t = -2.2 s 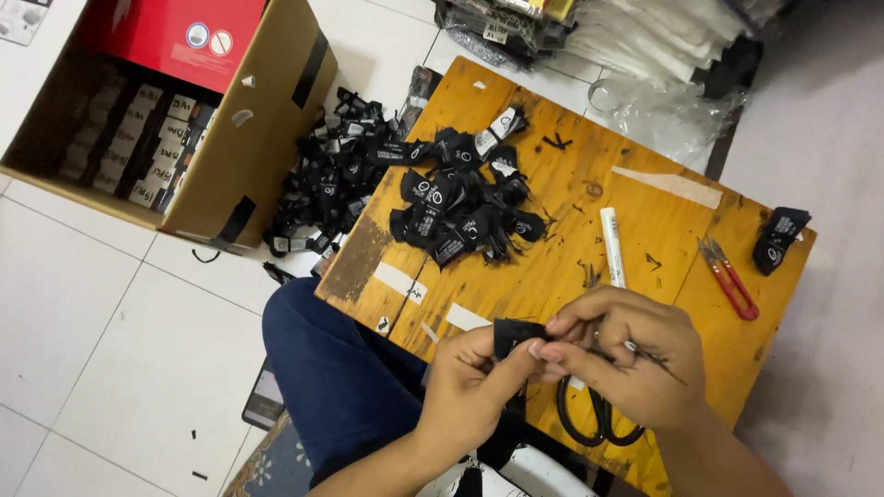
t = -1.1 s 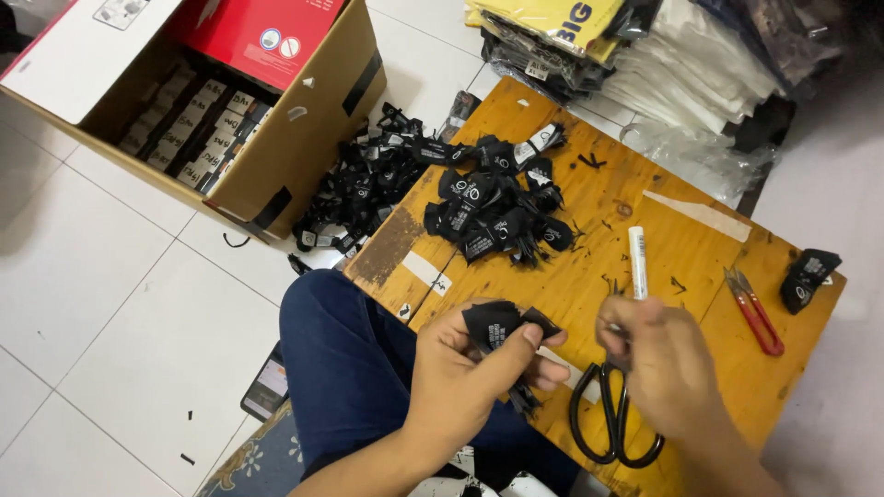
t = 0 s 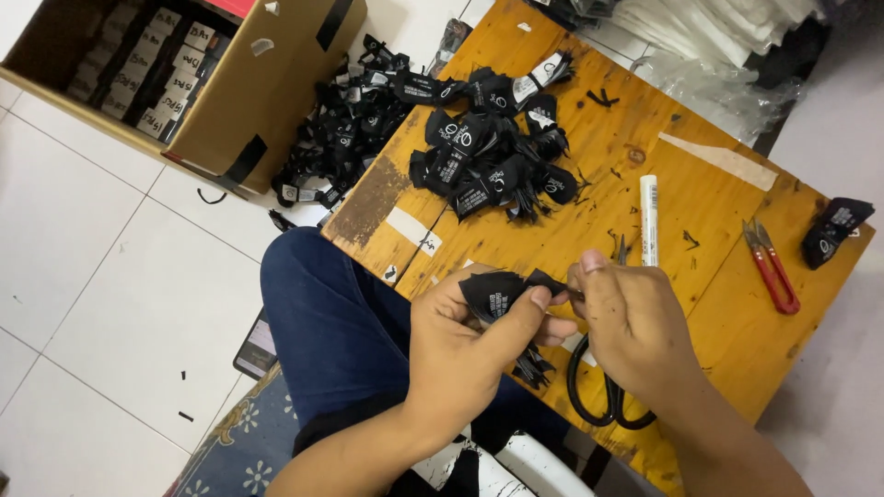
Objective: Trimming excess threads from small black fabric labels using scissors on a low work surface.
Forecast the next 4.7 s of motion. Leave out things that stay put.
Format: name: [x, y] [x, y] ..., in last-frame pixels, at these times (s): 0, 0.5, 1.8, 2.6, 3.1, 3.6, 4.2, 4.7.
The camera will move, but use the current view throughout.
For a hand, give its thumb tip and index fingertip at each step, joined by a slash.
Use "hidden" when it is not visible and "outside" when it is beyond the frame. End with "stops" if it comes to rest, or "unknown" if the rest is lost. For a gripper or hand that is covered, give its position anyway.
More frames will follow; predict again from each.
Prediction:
dark metal thread snips: [575, 293] [572, 291] [570, 295] [562, 291] [557, 285] stops
left hand: [543, 296]/[543, 300] [544, 299]/[538, 304] [548, 302]/[541, 311] [531, 282]/[542, 297] [539, 290]/[537, 306] [541, 292]/[538, 308] [528, 280]/[536, 290] [527, 278]/[538, 286]
right hand: [588, 259]/[606, 319] [585, 261]/[604, 323] [578, 260]/[599, 325] [572, 262]/[589, 323] [570, 255]/[589, 321] [567, 258]/[588, 321] stops

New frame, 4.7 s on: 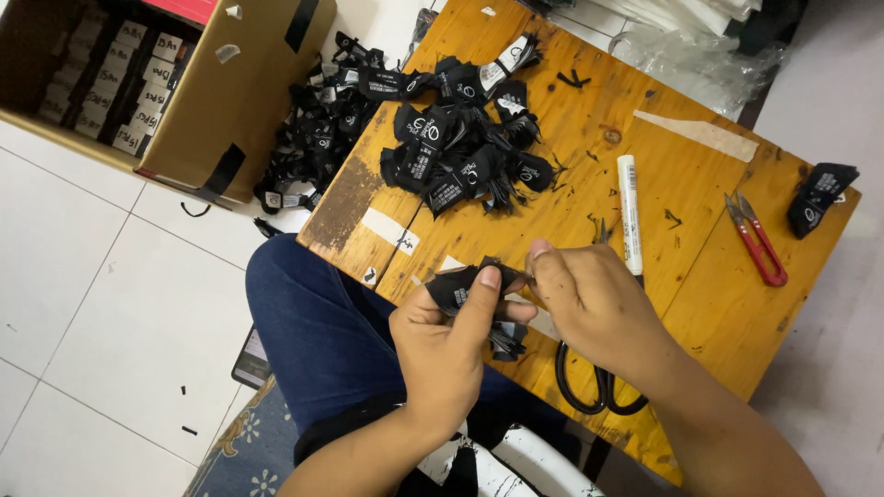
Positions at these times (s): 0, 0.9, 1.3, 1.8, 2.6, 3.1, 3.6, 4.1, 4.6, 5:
dark metal thread snips: [528, 280] [527, 280] [525, 278] [526, 275] [527, 275] [530, 281] [539, 271] [586, 260] [584, 270] [590, 314]
left hand: [496, 272]/[509, 280] [498, 277]/[509, 284] [502, 282]/[515, 292] [510, 286]/[520, 295] [514, 287]/[524, 299] [509, 287]/[518, 300] [491, 277]/[512, 271] [490, 286]/[511, 272] [480, 288]/[505, 270] [468, 286]/[499, 276]
right hand: [535, 248]/[563, 309] [535, 247]/[564, 312] [540, 252]/[565, 308] [539, 251]/[569, 309] [538, 250]/[564, 313] [539, 253]/[567, 308] [550, 246]/[578, 296] [513, 294]/[518, 266] [516, 293]/[517, 265] [517, 331]/[516, 328]

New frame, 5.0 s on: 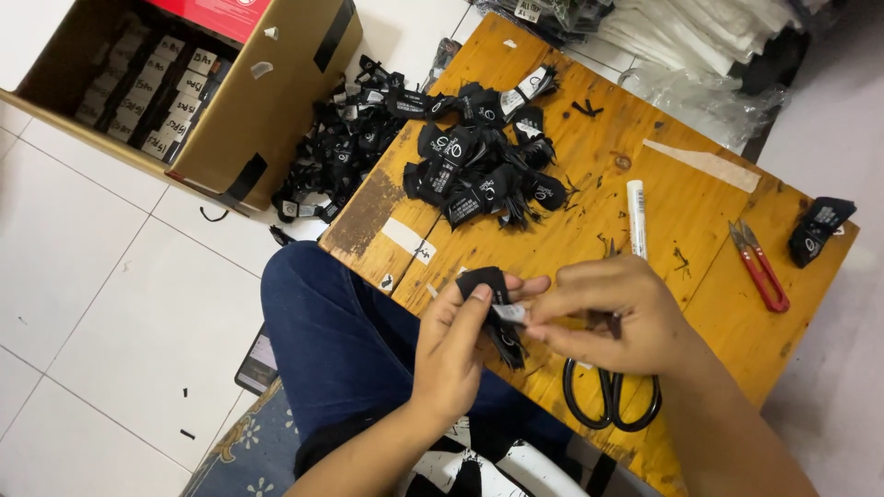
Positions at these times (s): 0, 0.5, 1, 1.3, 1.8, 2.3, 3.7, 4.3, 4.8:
bundle of black fabric labels: [495, 312] [505, 316] [500, 314] [507, 316] [507, 317] [518, 310] [487, 294] [478, 294] [500, 299]
dark metal thread snips: [602, 320] [602, 290] [599, 323] [600, 283] [614, 319] [610, 282] [578, 331] [617, 284] [588, 306]
left hand: [487, 291]/[516, 283] [517, 298]/[527, 302] [497, 293]/[528, 284] [506, 295]/[521, 292] [504, 293]/[536, 291] [503, 298]/[529, 289] [476, 284]/[480, 233] [485, 296]/[452, 229] [467, 305]/[441, 229]
right hand: [532, 334]/[532, 331] [524, 303]/[536, 297] [540, 366]/[536, 332] [522, 300]/[532, 276] [535, 355]/[544, 341] [533, 296]/[540, 280] [523, 317]/[516, 305] [558, 274]/[553, 253] [528, 311]/[521, 303]

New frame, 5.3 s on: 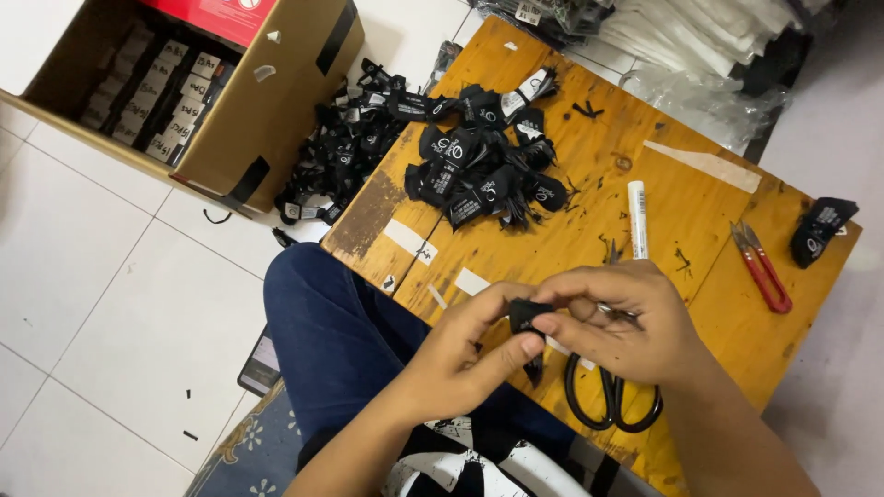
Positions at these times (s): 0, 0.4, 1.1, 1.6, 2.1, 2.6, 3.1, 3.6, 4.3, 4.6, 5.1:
bundle of black fabric labels: [529, 334] [511, 310] [502, 305] [506, 316] [490, 311] [499, 320] [505, 328] [483, 319] stops
dark metal thread snips: [616, 315] [623, 299] [608, 347] [609, 299] [601, 285] [615, 277] [604, 279] [597, 294] [545, 301] stops
left hand: [539, 340]/[549, 308] [514, 303]/[538, 289] [481, 293]/[527, 269] [514, 299]/[531, 296] [505, 294]/[520, 306] [520, 310]/[526, 319] [530, 321]/[532, 316] [499, 302]/[509, 319] [507, 299]/[522, 311] [506, 297]/[525, 310] [505, 299]/[517, 310]
right hand: [536, 323]/[534, 306] [535, 306]/[545, 279] [522, 328]/[529, 320] [534, 299]/[541, 294] [533, 305]/[533, 286] [546, 283]/[540, 285] [537, 295]/[532, 294] [628, 257]/[553, 310] [547, 269]/[562, 336] stops

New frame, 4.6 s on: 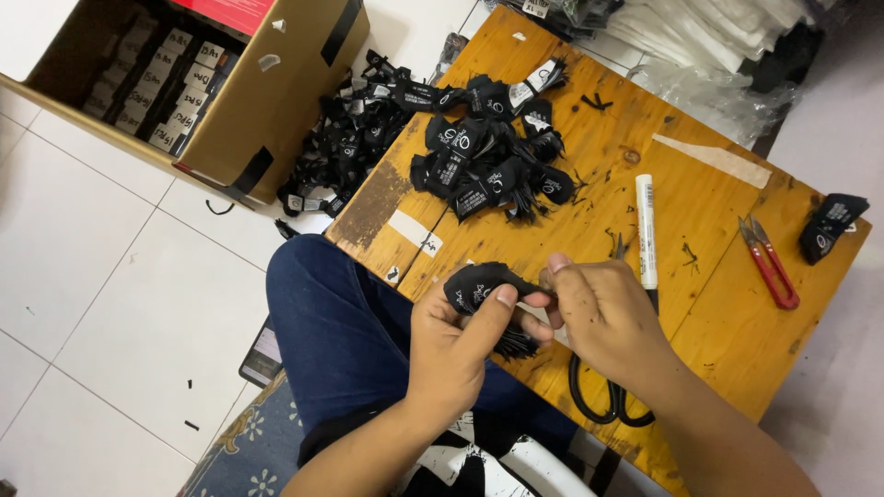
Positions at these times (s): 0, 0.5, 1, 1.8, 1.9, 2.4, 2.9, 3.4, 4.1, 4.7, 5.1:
bundle of black fabric labels: [493, 305] [492, 306] [504, 309] [503, 309] [503, 309] [498, 309] [506, 310] [510, 310] [501, 303] [508, 305] [489, 298]
dark metal thread snips: [550, 293] [554, 291] [554, 295] [546, 293] [546, 293] [599, 258] [614, 267] [601, 287] [623, 261] [613, 263] [592, 260]
left hand: [513, 288]/[532, 301] [513, 289]/[524, 301] [529, 299]/[532, 304] [532, 301]/[533, 306] [531, 301]/[535, 306] [520, 293]/[526, 299] [533, 306]/[530, 296] [499, 295]/[524, 287] [509, 288]/[498, 289] [521, 294]/[510, 297] [497, 282]/[494, 288]
right hand: [554, 259]/[566, 331] [549, 257]/[566, 328] [548, 262]/[565, 334] [545, 259]/[561, 337] [544, 258]/[556, 336] [647, 234]/[556, 280] [547, 276]/[541, 272] [527, 305]/[530, 278] [555, 268]/[549, 263] [550, 266]/[544, 264] [643, 237]/[569, 285]

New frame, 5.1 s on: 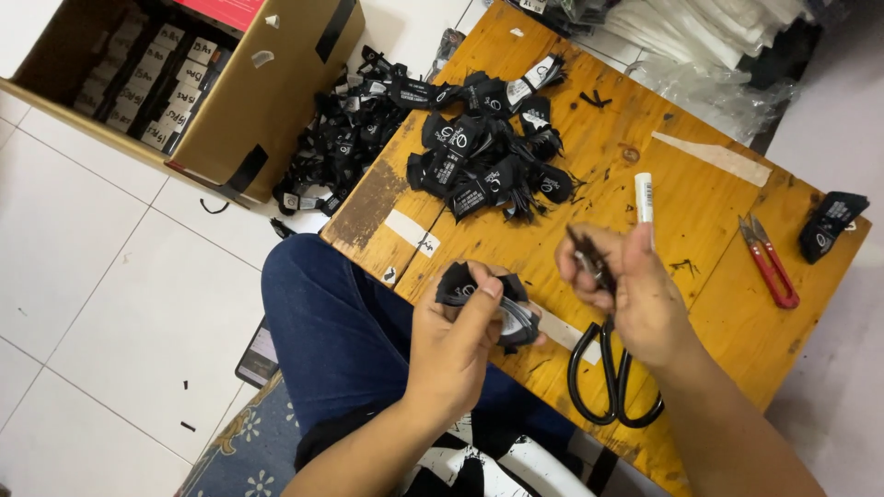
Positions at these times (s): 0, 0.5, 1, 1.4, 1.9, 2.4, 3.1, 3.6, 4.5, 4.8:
bundle of black fabric labels: [488, 300] [488, 299] [489, 299] [497, 302] [499, 304] [500, 302] [561, 216] [545, 259] [516, 254] [517, 255]
dark metal thread snips: [593, 261] [538, 285] [546, 279] [546, 283] [539, 284] [555, 265] [672, 255] [647, 252] [604, 244] [585, 256]
left hand: [496, 283]/[494, 289] [496, 279]/[488, 292] [496, 280]/[493, 288] [502, 283]/[499, 289] [509, 285]/[505, 292] [509, 286]/[507, 289] [563, 211]/[588, 188] [561, 250]/[558, 231] [533, 238]/[521, 230] [534, 242]/[522, 234]
right hand: [645, 238]/[569, 285] [543, 252]/[545, 316] [551, 248]/[569, 311] [543, 253]/[559, 318] [541, 252]/[552, 328] [571, 237]/[559, 307] [593, 236]/[600, 225] [571, 255]/[588, 242] [615, 208]/[581, 275] [589, 221]/[574, 290]

